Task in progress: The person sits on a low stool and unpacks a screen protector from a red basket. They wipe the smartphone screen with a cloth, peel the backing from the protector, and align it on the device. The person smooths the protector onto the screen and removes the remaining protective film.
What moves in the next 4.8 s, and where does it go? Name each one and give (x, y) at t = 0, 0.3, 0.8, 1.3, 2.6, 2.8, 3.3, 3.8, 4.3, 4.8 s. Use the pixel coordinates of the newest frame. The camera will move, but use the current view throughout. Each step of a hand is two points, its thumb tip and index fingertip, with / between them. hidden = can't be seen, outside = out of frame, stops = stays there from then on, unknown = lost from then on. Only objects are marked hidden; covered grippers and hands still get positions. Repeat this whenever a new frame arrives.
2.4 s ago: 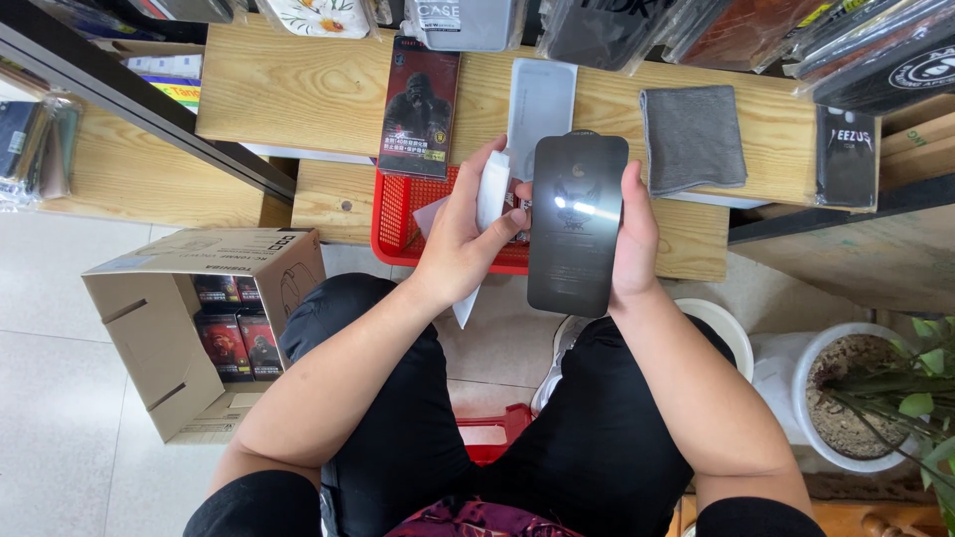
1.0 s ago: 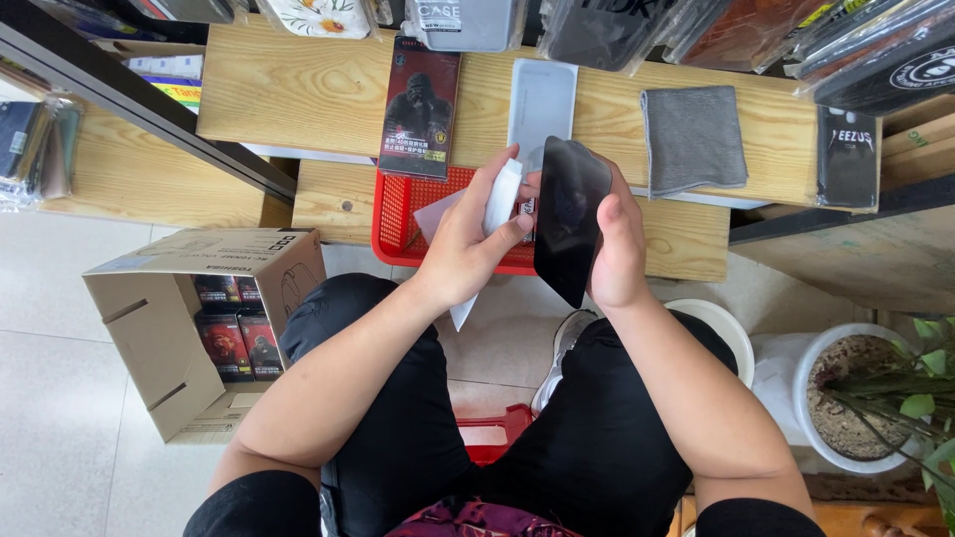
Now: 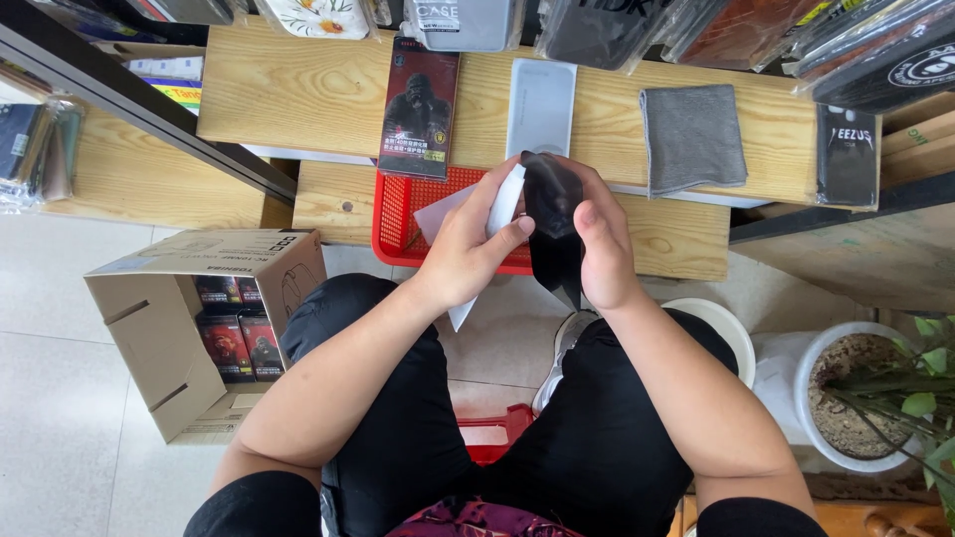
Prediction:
black glass screen protector: (555, 224) (557, 224) (558, 224) (562, 224) (568, 223) (569, 224) (571, 223) (574, 219) stops
white paper sleeve: (500, 213) (501, 213) (503, 213) (504, 213) (495, 239) (497, 238) (507, 216) (501, 214) (509, 220) (512, 221)
left hand: (534, 215)/(520, 155) (536, 214)/(524, 159) (534, 215)/(527, 161) (531, 214)/(528, 160) (504, 200)/(521, 182) (502, 204)/(517, 186) (511, 211)/(527, 209) (515, 206)/(523, 215) (515, 221)/(519, 219) (517, 218)/(524, 218)
right hand: (594, 196)/(556, 155) (596, 196)/(559, 153) (599, 197)/(562, 152) (604, 197)/(569, 151) (610, 203)/(559, 155) (609, 203)/(558, 155) (612, 199)/(564, 156) (613, 187)/(565, 148) (624, 190)/(574, 151) (621, 187)/(573, 153)

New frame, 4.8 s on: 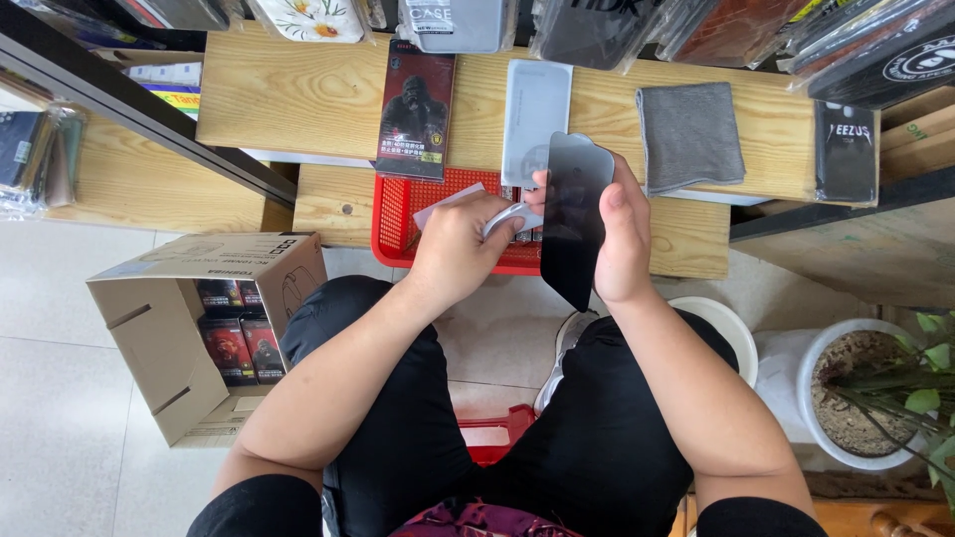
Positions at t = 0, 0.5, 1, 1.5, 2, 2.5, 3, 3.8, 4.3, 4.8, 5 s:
black glass screen protector: (575, 219) (583, 219) (589, 215) (603, 210) (599, 212) (593, 214) (600, 211) (612, 206) (641, 191) (633, 193) (631, 195)
white paper sleeve: (507, 221) (512, 221) (507, 247) (503, 260) (502, 274) (501, 278) (501, 281) (503, 282) (506, 288) (502, 300) (503, 311)
left hand: (512, 218)/(519, 218) (513, 221)/(519, 218) (512, 216)/(518, 208) (515, 212)/(515, 217) (528, 230)/(528, 231) (530, 236)/(534, 237) (532, 239)/(535, 235) (537, 244)/(540, 241) (539, 255)/(540, 255) (545, 268)/(543, 269) (549, 278)/(549, 279)
right hand: (614, 186)/(567, 153) (632, 183)/(584, 153) (644, 183)/(588, 152) (679, 167)/(578, 150) (673, 171)/(574, 155) (662, 179)/(560, 163) (681, 176)/(558, 159) (693, 170)/(572, 150) (737, 154)/(616, 128) (721, 146)/(608, 135) (718, 147)/(604, 137)

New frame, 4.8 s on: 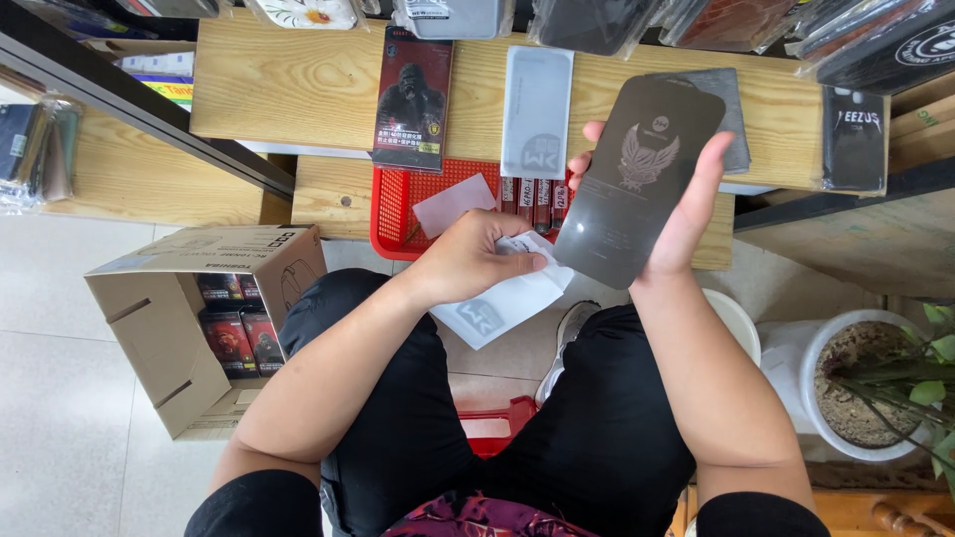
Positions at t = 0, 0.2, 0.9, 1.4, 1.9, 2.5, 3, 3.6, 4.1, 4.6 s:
black glass screen protector: (637, 182) (635, 184) (609, 187) (623, 180) (637, 174) (633, 161) (631, 156) (619, 160) (583, 178) (516, 180)
white paper sleeve: (503, 292) (503, 303) (518, 305) (519, 303) (527, 264) (522, 230) (522, 225) (514, 223) (519, 222) (499, 260)
left hand: (546, 260)/(544, 261) (551, 270)/(550, 271) (561, 271)/(554, 275) (561, 270)/(560, 270) (546, 246)/(539, 244) (528, 225)/(528, 219) (527, 222)/(532, 210) (525, 219)/(530, 213) (527, 222)/(533, 212) (524, 196)/(525, 204)
right hand: (729, 132)/(611, 122) (725, 133)/(607, 124) (690, 141)/(586, 123) (713, 134)/(610, 110) (729, 137)/(681, 72) (725, 115)/(691, 104) (694, 114)/(677, 126) (672, 117)/(676, 117) (619, 142)/(659, 122) (519, 205)/(527, 161)

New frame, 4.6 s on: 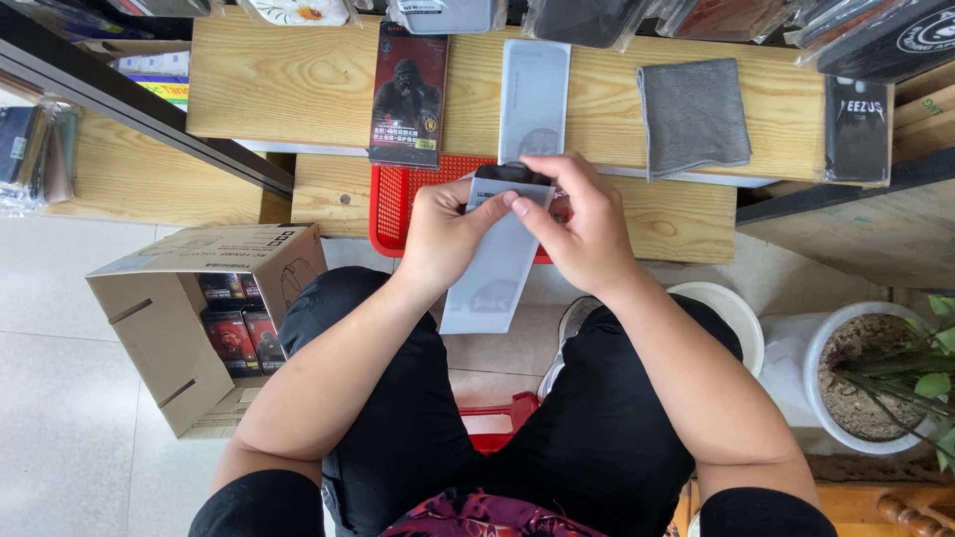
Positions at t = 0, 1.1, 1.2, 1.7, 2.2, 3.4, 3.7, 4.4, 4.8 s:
white paper sleeve: (495, 257) (515, 245) (520, 240) (508, 246) (509, 247) stops
left hand: (520, 193)/(522, 200) (528, 189)/(529, 199) (529, 193)/(530, 203) (517, 186)/(522, 192) (505, 176)/(516, 195) (515, 188)/(515, 175) (512, 189)/(513, 174) (517, 198)/(518, 188) (521, 200)/(522, 196)
right hand: (515, 201)/(522, 157) (532, 193)/(541, 157) (540, 185)/(549, 155) (522, 196)/(525, 170) (524, 198)/(523, 175) (541, 181)/(535, 170) (537, 184)/(532, 171) (529, 190)/(524, 179) (526, 193)/(522, 183)

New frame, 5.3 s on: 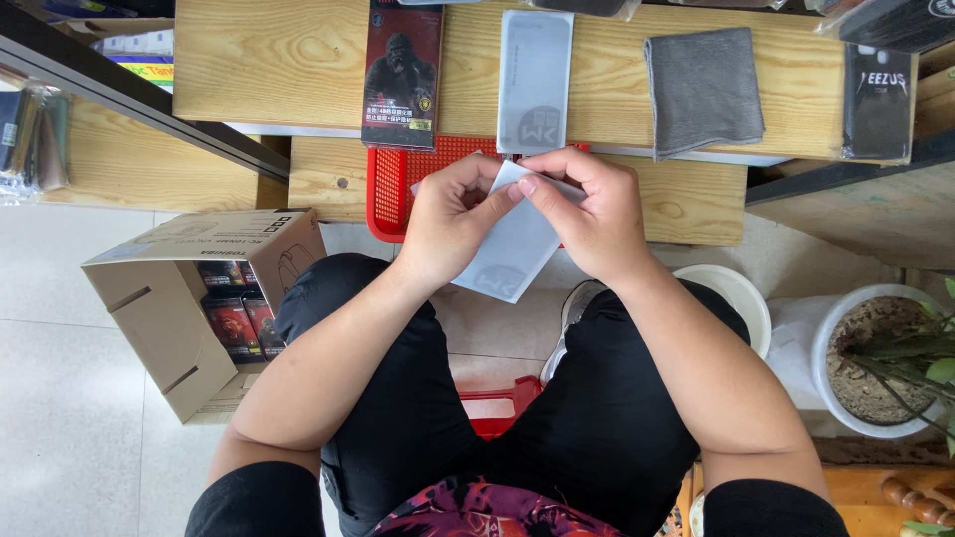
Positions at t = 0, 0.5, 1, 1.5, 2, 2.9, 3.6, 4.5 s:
left hand: (524, 185)/(528, 183) (525, 184)/(524, 185) (523, 185)/(524, 183) (525, 185)/(524, 185) (526, 185)/(525, 186) (525, 184)/(527, 186) (524, 184)/(526, 185) (489, 157)/(491, 171)
right hand: (526, 178)/(522, 168) (521, 179)/(520, 169) (521, 176)/(519, 167) (522, 177)/(520, 169) (523, 175)/(519, 169) (523, 175)/(517, 169) (521, 177)/(519, 167) (520, 186)/(519, 145)

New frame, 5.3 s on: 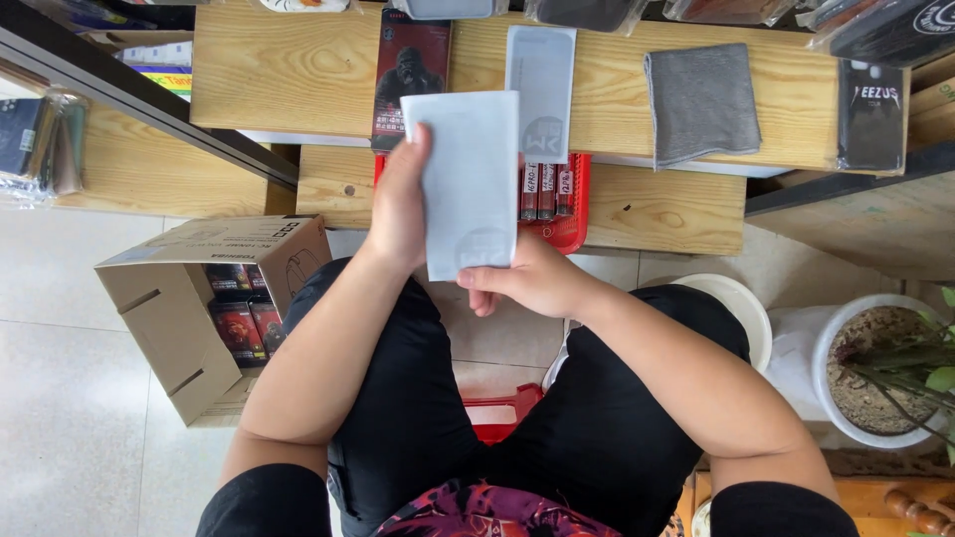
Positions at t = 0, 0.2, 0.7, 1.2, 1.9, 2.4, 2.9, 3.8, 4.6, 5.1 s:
black glass screen protector: hidden hidden (471, 86) (611, 188) (532, 254) (503, 241) (457, 198) (497, 251) (466, 211) (492, 246)
white paper sleeve: (467, 185) (490, 193) (478, 195) (559, 303) (515, 353) (539, 306) (479, 101) (467, 164) (418, 133) (464, 160)
left hand: (440, 117)/(475, 125) (449, 135)/(537, 169) (459, 149)/(512, 163) (553, 274)/(611, 278) (504, 197)/(587, 235) (459, 159)/(547, 181) (387, 121)/(482, 131) (470, 171)/(538, 195) (411, 145)/(507, 170) (458, 177)/(535, 202)
right hand: (457, 279)/(466, 300) (469, 277)/(476, 285) (552, 184)/(539, 191) (695, 135)/(616, 94) (643, 132)/(565, 131) (542, 206)/(515, 136) (464, 328)/(422, 260) (524, 268)/(478, 200) (455, 356)/(408, 297) (522, 265)/(487, 177)

